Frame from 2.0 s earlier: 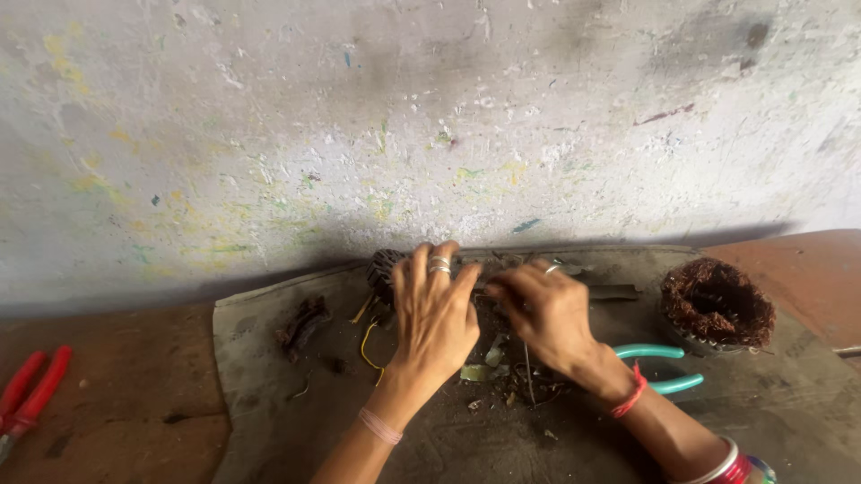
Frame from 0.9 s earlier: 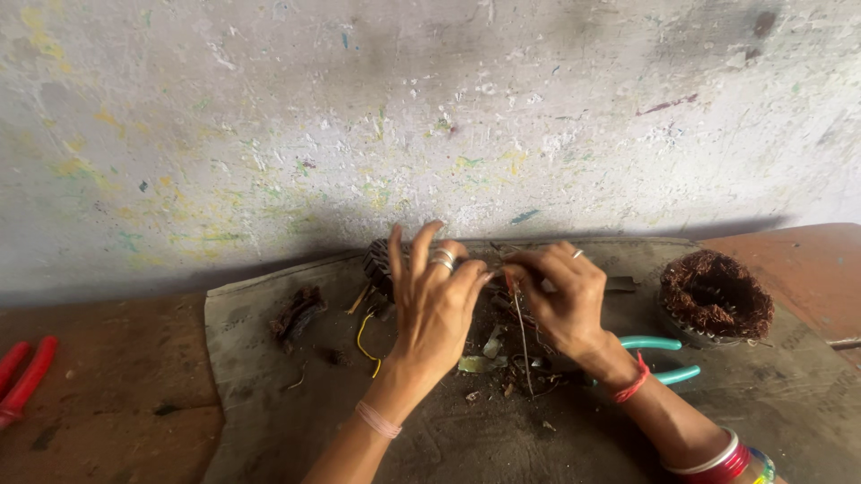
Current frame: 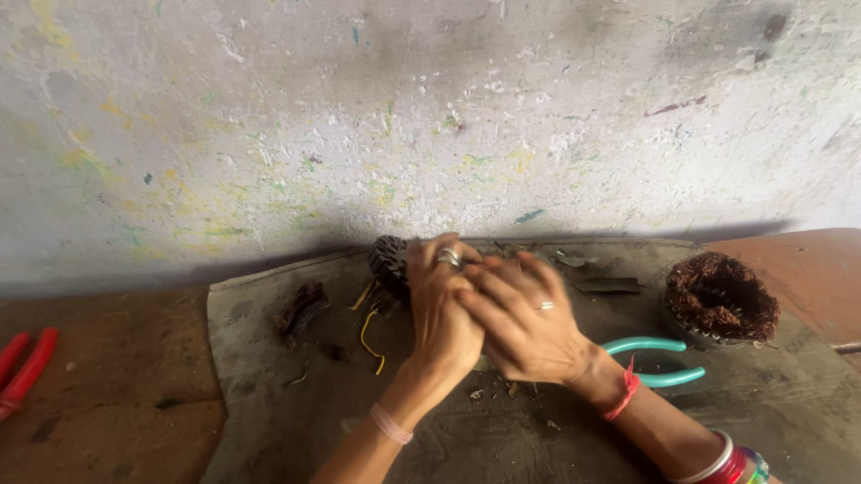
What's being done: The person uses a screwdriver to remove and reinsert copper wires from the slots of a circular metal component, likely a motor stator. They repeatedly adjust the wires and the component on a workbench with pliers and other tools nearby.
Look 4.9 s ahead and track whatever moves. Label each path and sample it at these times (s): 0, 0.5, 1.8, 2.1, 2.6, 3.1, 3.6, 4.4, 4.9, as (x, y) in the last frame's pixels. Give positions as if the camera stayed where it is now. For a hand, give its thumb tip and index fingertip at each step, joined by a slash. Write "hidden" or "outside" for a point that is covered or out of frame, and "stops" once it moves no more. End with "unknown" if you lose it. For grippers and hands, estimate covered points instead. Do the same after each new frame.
small bunch of dark copper wire: (507, 271) (519, 276) (509, 263) (503, 264) (504, 274) (502, 264) (512, 263) (512, 276) (326, 260)
left hand: (474, 272)/(480, 284) (511, 292)/(524, 287) (513, 268)/(515, 280) (504, 273)/(508, 267) (495, 270)/(508, 288) (497, 271)/(507, 272) (508, 274)/(503, 263) (511, 289)/(508, 267) (319, 254)/(325, 261)
right hand: (486, 323)/(466, 288) (512, 284)/(512, 240) (527, 266)/(521, 258) (503, 290)/(509, 247) (500, 279)/(502, 255) (503, 283)/(506, 256) (509, 277)/(508, 251) (521, 293)/(512, 234) (496, 290)/(489, 253)

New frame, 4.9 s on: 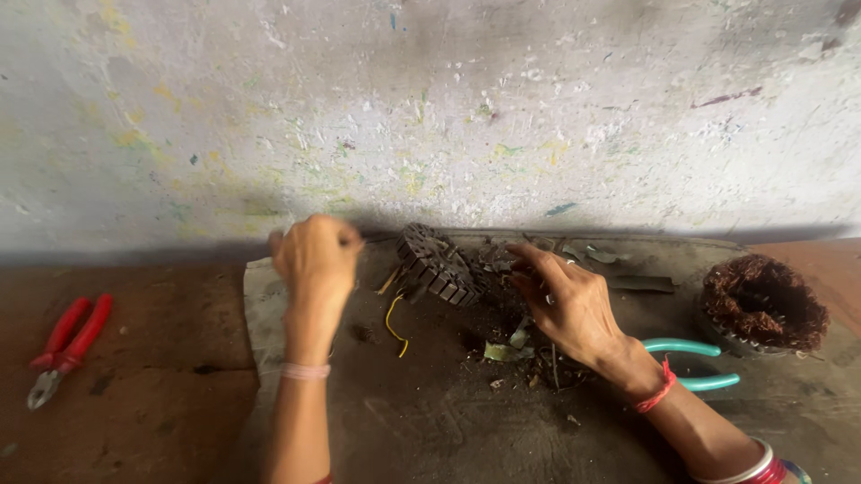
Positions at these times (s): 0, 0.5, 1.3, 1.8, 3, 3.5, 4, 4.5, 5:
round slotted metal motor stator: (439, 265) (439, 265) (445, 268) (447, 267) (496, 265) (496, 266) (500, 267) (502, 264) (525, 259)
small bunch of dark copper wire: (355, 242) (348, 258) (336, 282) stops
left hand: (349, 236)/(354, 243) (369, 343)/(373, 314) (421, 229)/(394, 223) (404, 225)/(394, 220) (481, 251)/(463, 217) (467, 250)/(440, 237) (492, 268)/(457, 235) (524, 299)/(457, 211) (503, 285)/(499, 259)
right hand: (520, 280)/(516, 242) (523, 272)/(517, 250) (561, 239)/(554, 239) (552, 256)/(541, 233) (498, 289)/(521, 223) (516, 274)/(527, 221) (527, 276)/(526, 231) (537, 270)/(534, 228) (570, 249)/(566, 219)

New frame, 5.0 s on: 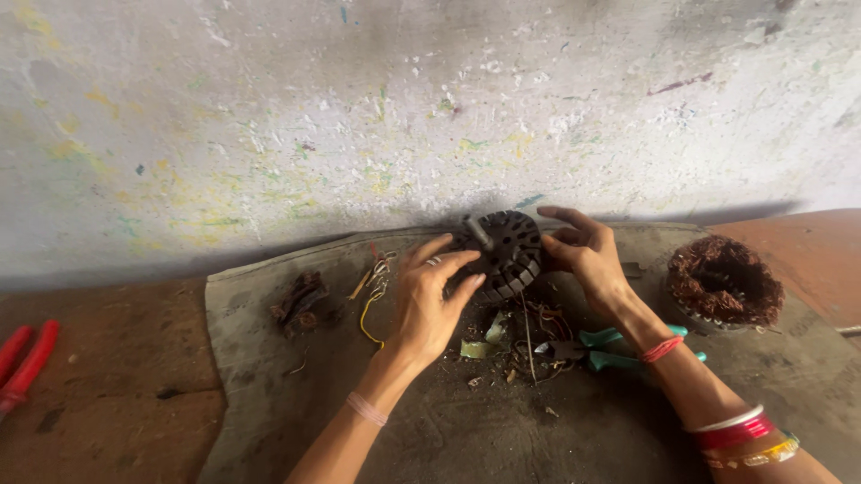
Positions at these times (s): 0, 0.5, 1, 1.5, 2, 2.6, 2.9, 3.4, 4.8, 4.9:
round slotted metal motor stator: (502, 255) (500, 256) (486, 259) (475, 279) (465, 274) stops
left hand: (482, 282)/(476, 256) (475, 256)/(471, 234) (497, 289)/(482, 262) (477, 270)/(463, 241) (467, 261)/(448, 232) (463, 257)/(452, 238) (465, 258)/(450, 238) stops
right hand: (547, 242)/(541, 211) (529, 247)/(541, 207) (528, 252)/(533, 204) (531, 236)/(519, 215) (518, 266)/(518, 255) (498, 272)/(504, 261) (502, 276)/(510, 270) (525, 247)/(532, 228) (535, 241)/(548, 218) (542, 236)/(543, 229)

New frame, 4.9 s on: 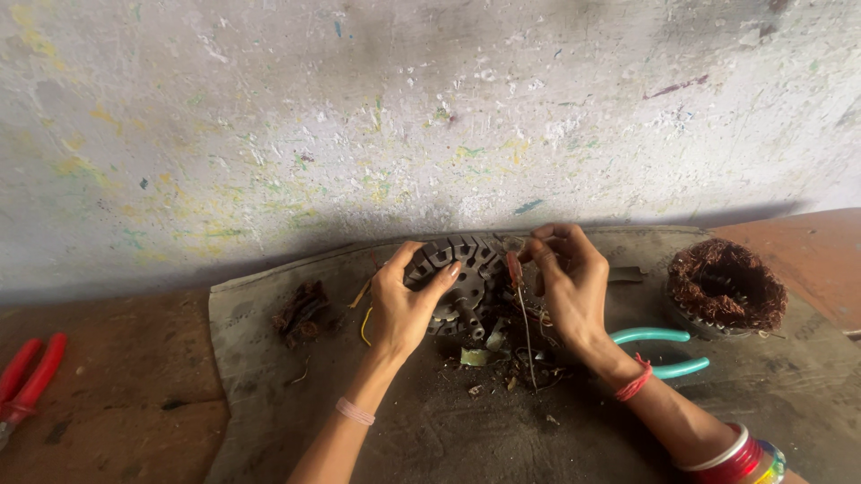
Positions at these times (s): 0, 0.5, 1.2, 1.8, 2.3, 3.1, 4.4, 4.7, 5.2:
orange-handled screwdriver: (525, 317) (525, 317) (525, 317) (525, 317) (525, 317) (566, 249) (575, 244) (562, 247) (551, 262)
left hand: (459, 267)/(443, 255) (457, 266)/(443, 253) (455, 267)/(442, 253) (456, 268)/(442, 252) (463, 272)/(452, 260) (457, 274)/(444, 257) (438, 267)/(428, 250) (438, 266)/(426, 250) (447, 277)/(438, 259)
right hand: (534, 244)/(535, 238) (515, 266)/(527, 238) (525, 263)/(529, 252) (522, 278)/(526, 246) (511, 258)/(529, 273) (569, 220)/(565, 226) (612, 234)/(605, 227) (598, 238)/(582, 240) (564, 248)/(557, 257)

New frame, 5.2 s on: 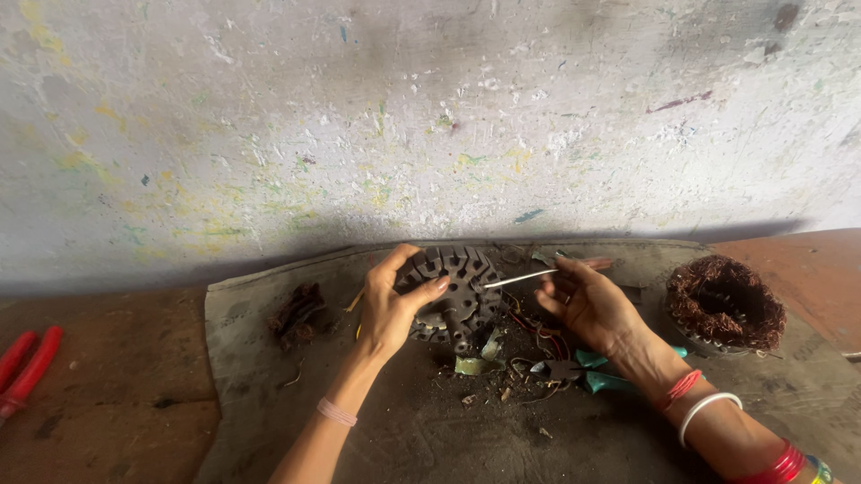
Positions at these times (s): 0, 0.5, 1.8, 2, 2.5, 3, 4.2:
orange-handled screwdriver: (552, 272) (560, 374) (549, 378) (554, 389) (580, 411) (544, 345) (539, 360)
right hand: (565, 258)/(557, 267) (511, 336)/(503, 320) (513, 341)/(503, 324) (514, 339)/(514, 337) (543, 337)/(561, 348) (564, 294)/(547, 280) (506, 317)/(511, 291)

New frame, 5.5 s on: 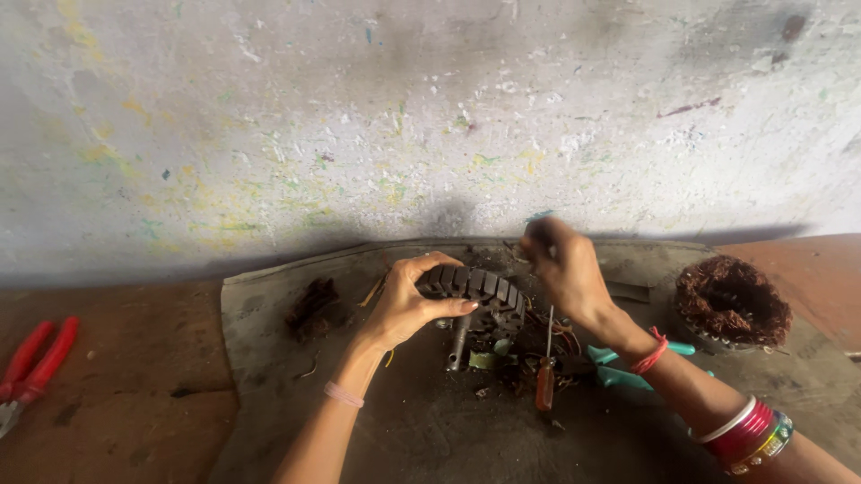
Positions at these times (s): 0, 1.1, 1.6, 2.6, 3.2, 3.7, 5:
round slotted metal motor stator: (471, 296) (459, 284) (458, 284) (464, 287) (460, 285) (452, 285) (451, 287)
left hand: (473, 311)/(467, 278) (459, 276)/(451, 256) (456, 275)/(448, 257) (466, 292)/(456, 265) (462, 284)/(448, 256) (451, 273)/(437, 253) (454, 274)/(442, 256)
right hand: (526, 240)/(524, 243) (521, 232)/(515, 242) (535, 240)/(526, 243) (513, 262)/(510, 259) (521, 270)/(518, 264) (532, 271)/(518, 266) (532, 239)/(520, 257)

